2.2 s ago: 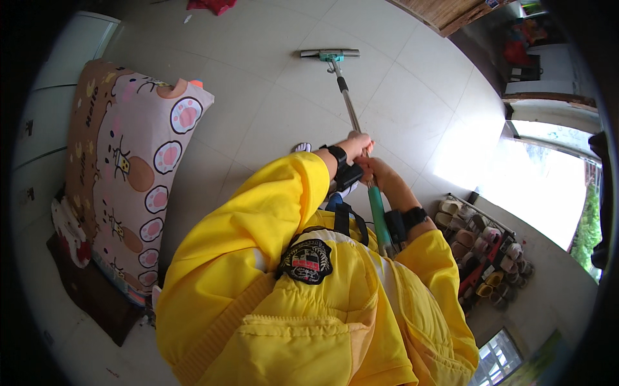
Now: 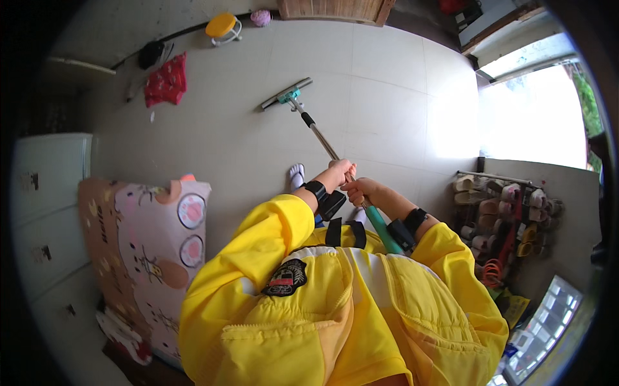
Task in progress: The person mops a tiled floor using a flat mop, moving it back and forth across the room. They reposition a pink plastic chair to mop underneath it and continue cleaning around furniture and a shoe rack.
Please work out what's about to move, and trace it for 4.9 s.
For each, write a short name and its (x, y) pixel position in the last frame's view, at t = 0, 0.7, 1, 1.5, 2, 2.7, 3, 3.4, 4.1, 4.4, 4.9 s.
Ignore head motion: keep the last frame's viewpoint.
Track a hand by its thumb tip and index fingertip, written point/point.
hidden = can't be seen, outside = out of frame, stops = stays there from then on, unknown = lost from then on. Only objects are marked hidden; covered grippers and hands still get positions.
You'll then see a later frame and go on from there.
teal flat mop with metal pole: (309, 121) (309, 132) (306, 101) (294, 50) (302, 61) (343, 139) (340, 125) (365, 66) (359, 129) (366, 90) (386, 90)
left hand: (350, 169)/(353, 167) (334, 177)/(336, 180) (325, 144)/(327, 147) (301, 87)/(302, 89) (302, 105)/(305, 109) (340, 201)/(336, 205) (334, 186)/(333, 188) (354, 114)/(351, 118) (349, 206)/(347, 210) (354, 150)/(352, 154) (368, 142)/(365, 144)
right hand: (343, 186)/(351, 187) (340, 225)/(340, 226) (330, 187)/(328, 188) (290, 99)/(296, 102) (296, 111)/(302, 115) (327, 236)/(333, 240) (319, 221)/(322, 222) (338, 123)/(343, 130) (331, 225)/(335, 230) (336, 163)/(338, 169) (356, 147)/(359, 157)

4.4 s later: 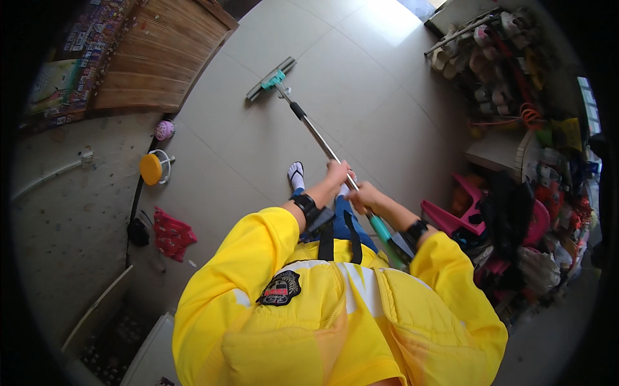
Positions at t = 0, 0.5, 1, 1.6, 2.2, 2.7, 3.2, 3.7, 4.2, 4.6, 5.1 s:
teal flat mop with metal pole: (299, 112) (311, 89) (352, 128) (316, 20) (323, 62) (314, 45) (315, 13) (349, 112) (352, 130) (351, 97) (303, 197)
left hand: (346, 162)/(348, 167) (348, 139)/(347, 143) (383, 192)/(385, 195) (336, 76)/(337, 80) (345, 142)/(339, 153) (336, 116)/(337, 120) (319, 60)/(321, 68) (347, 186)/(344, 190) (341, 180)/(339, 189) (333, 145)/(328, 146) (291, 247)/(289, 251)
right hand: (347, 198)/(353, 200) (346, 167)/(357, 171) (387, 230)/(392, 229) (328, 96)/(336, 99) (332, 154)/(339, 164) (322, 129)/(329, 136) (308, 73)/(312, 79) (336, 208)/(338, 218) (321, 221)/(323, 232) (312, 171)/(310, 183) (266, 299)/(267, 304)

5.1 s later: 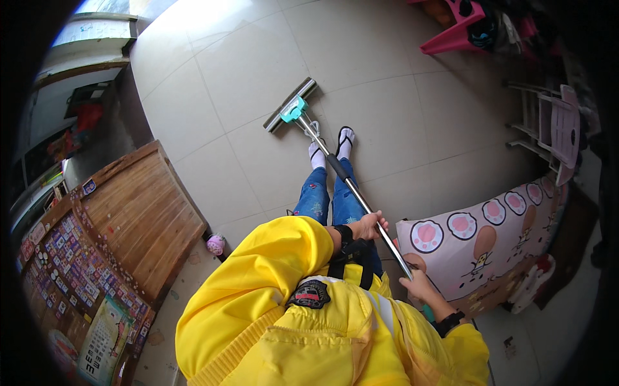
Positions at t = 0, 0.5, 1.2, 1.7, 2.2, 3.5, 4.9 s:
teal flat mop with metal pole: (338, 168) (267, 115) (378, 182) (352, 95) (379, 178) (403, 178) (436, 140)
left hand: (379, 211)/(381, 217) (291, 137)/(299, 147) (400, 217)/(402, 222) (356, 131)/(356, 145) (391, 229)/(387, 236) (409, 233)/(406, 236) (442, 190)/(444, 191)
right hand: (402, 277)/(407, 280) (325, 201)/(333, 207) (421, 279)/(424, 281) (374, 204)/(376, 213) (402, 292)/(403, 300) (409, 291)/(411, 302) (457, 247)/(455, 255)

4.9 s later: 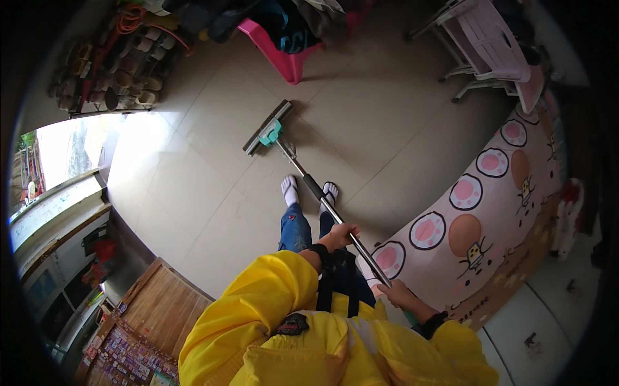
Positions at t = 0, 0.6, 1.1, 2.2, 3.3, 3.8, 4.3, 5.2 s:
teal flat mop with metal pole: (314, 187) (220, 83) (256, 112) (382, 208) (282, 165) (423, 141) (431, 132) (396, 88)
pink plastic chair draped with jackets: (285, 31) (285, 31) (285, 31) (285, 31) (285, 31) (285, 31) (285, 31) outside
left hand: (354, 227)/(357, 227) (250, 107)/(255, 111) (297, 153)/(297, 157) (410, 257)/(409, 257) (328, 177)/(329, 177) (455, 192)/(458, 188) (351, 81)/(359, 82) (253, 40)/(248, 44)
right hand: (380, 286)/(386, 293) (268, 149)/(282, 162) (311, 203)/(324, 217) (424, 323)/(428, 325) (374, 223)/(389, 226) (503, 227)/(503, 234) (502, 228)/(504, 237) (497, 198)/(515, 204)

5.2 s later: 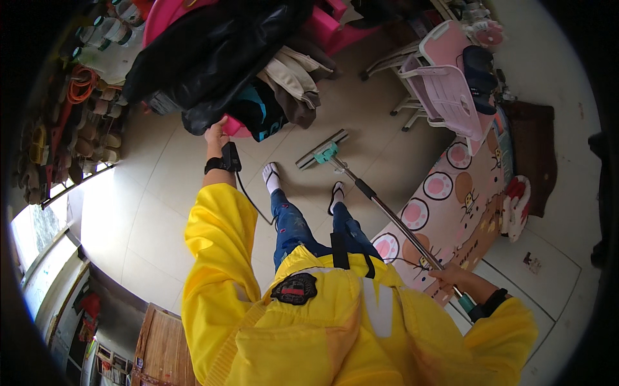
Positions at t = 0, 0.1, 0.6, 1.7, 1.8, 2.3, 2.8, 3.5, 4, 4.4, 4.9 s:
teal flat mop with metal pole: (366, 189) (365, 188) (362, 189) (385, 198) (384, 198) (384, 184) (332, 72) (351, 142) (335, 120) (304, 62) (315, 62)
pink plastic chair draped with jackets: (234, 66) (229, 73) (201, 117) (195, 171) stops
left hand: (225, 117)/(218, 118) (223, 127)/(216, 128) (198, 204)/(193, 197) (367, 215)/(366, 203) (381, 222)/(379, 204) (392, 204)/(396, 207) (331, 91)/(336, 97) (372, 165)/(372, 172) (358, 142)/(364, 151) (305, 79)/(310, 83) (320, 82)/(321, 87)
right hand: (430, 274)/(441, 277) (432, 273)/(443, 276) (431, 272)/(442, 275) (437, 275)/(440, 274) (437, 276)/(439, 274) (441, 269)/(444, 269) (399, 155)/(400, 160) (424, 232)/(425, 236) (418, 202)/(421, 205) (385, 113)/(391, 120) (395, 123)/(399, 130)

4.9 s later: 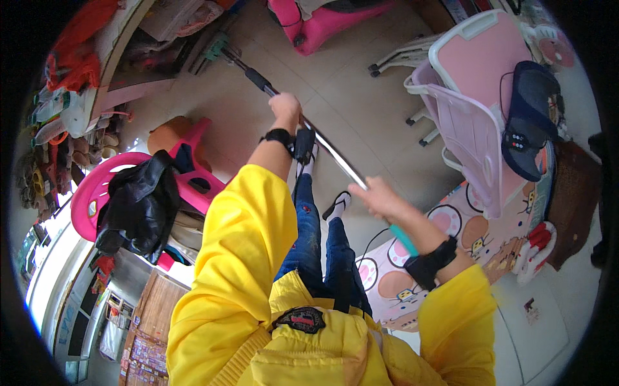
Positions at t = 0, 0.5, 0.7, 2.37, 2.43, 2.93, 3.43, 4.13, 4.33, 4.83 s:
teal flat mop with metal pole: (258, 80) (328, 179) (320, 173) (390, 220) (392, 219) (297, 190) (323, 174) (355, 190) (294, 154) (331, 177)
left hand: (286, 95)/(289, 100) (356, 211)/(352, 215) (351, 207)/(347, 211) (414, 251)/(412, 251) (417, 245)/(416, 247) (327, 187)/(331, 192) (356, 190)/(353, 192) (382, 219)/(381, 224) (324, 170)/(319, 175) (366, 200)/(368, 204)
right hand: (352, 188)/(360, 197) (386, 303)/(390, 308) (382, 299)/(386, 299) (435, 316)/(439, 316) (438, 315)/(442, 316) (391, 262)/(395, 261) (405, 269)/(407, 270) (411, 289)/(414, 289) (368, 247)/(373, 248) (405, 267)/(411, 268)

